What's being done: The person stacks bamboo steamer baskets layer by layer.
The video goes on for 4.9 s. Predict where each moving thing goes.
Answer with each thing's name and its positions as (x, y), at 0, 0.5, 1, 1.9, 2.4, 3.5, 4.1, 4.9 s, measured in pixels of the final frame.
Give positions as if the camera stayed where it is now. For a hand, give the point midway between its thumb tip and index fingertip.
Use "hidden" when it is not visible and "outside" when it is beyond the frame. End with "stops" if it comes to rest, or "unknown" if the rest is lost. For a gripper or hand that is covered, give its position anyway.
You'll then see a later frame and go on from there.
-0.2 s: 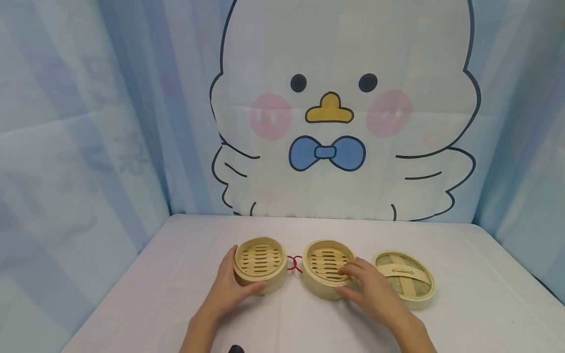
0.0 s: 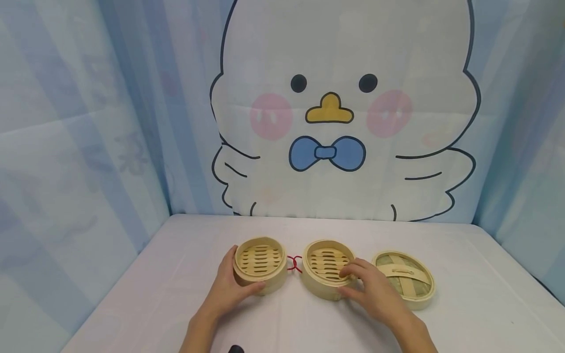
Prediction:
round bamboo steamer basket: (328, 269) (329, 269) (328, 268) (305, 236) (275, 243) (257, 250) stops
right hand: (339, 282) (339, 283) (338, 282) (314, 252) (285, 258) (263, 261) (279, 257) (341, 246)

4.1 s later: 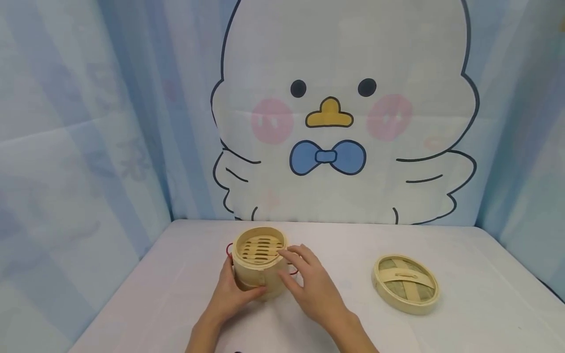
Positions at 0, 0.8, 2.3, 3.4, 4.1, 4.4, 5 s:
woven bamboo steamer lid: (406, 282) (406, 282) (406, 282) (405, 283) (402, 279) (396, 271) (358, 246)
left hand: (252, 266) (245, 256) (254, 251) stops
right hand: (281, 262) (343, 249) (401, 276) (401, 276) (401, 272) (394, 265) (362, 240)

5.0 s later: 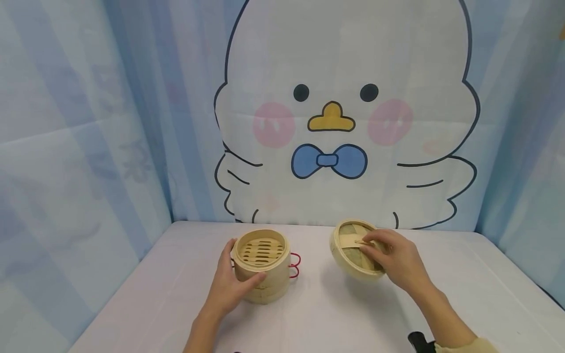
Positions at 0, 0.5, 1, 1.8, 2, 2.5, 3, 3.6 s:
woven bamboo steamer lid: (359, 249) (320, 235) (297, 231) (262, 237) (259, 242) (258, 246) stops
right hand: (363, 244) (326, 230) (302, 226) (266, 230) (262, 234) stops

